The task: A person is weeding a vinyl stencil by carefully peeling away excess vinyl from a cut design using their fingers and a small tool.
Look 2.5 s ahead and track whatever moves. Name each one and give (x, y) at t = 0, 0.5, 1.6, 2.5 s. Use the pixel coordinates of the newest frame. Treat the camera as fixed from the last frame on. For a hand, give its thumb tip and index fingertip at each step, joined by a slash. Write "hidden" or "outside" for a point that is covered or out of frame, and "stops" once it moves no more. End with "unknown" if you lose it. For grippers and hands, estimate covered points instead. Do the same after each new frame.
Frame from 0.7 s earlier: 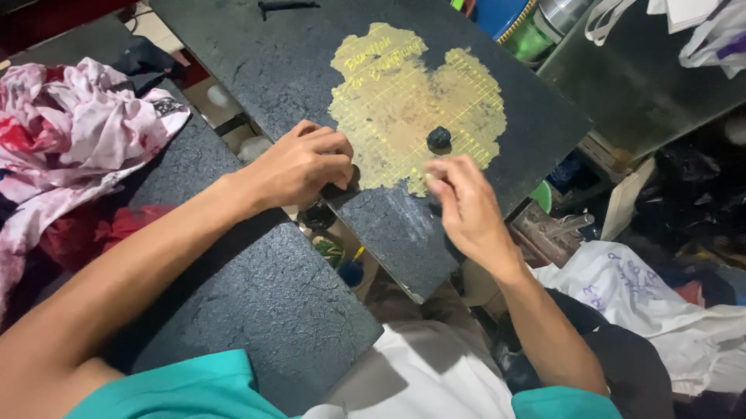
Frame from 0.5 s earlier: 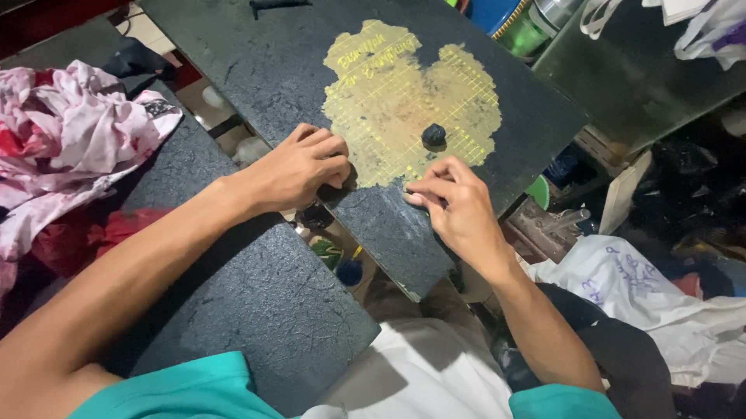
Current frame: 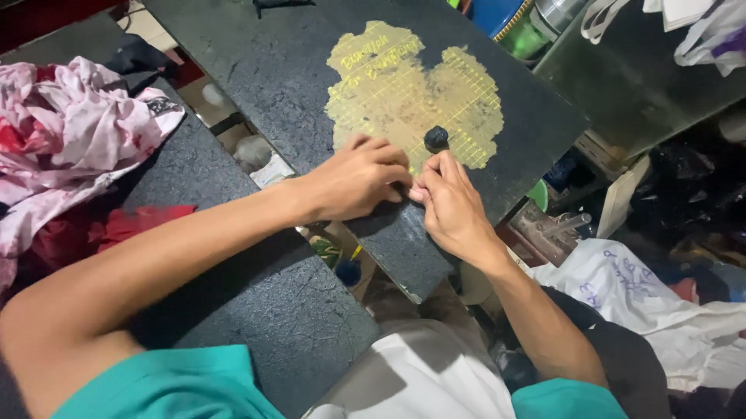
small black vinyl scrap: (407, 191) (417, 194) (410, 187) (408, 171)
left hand: (397, 197)/(408, 185) (414, 191)/(405, 196) (407, 194)/(411, 185) (404, 177)/(414, 171)
right hand: (412, 191)/(423, 200) (429, 202)/(422, 198) (421, 193)/(423, 195) (435, 181)/(427, 179)

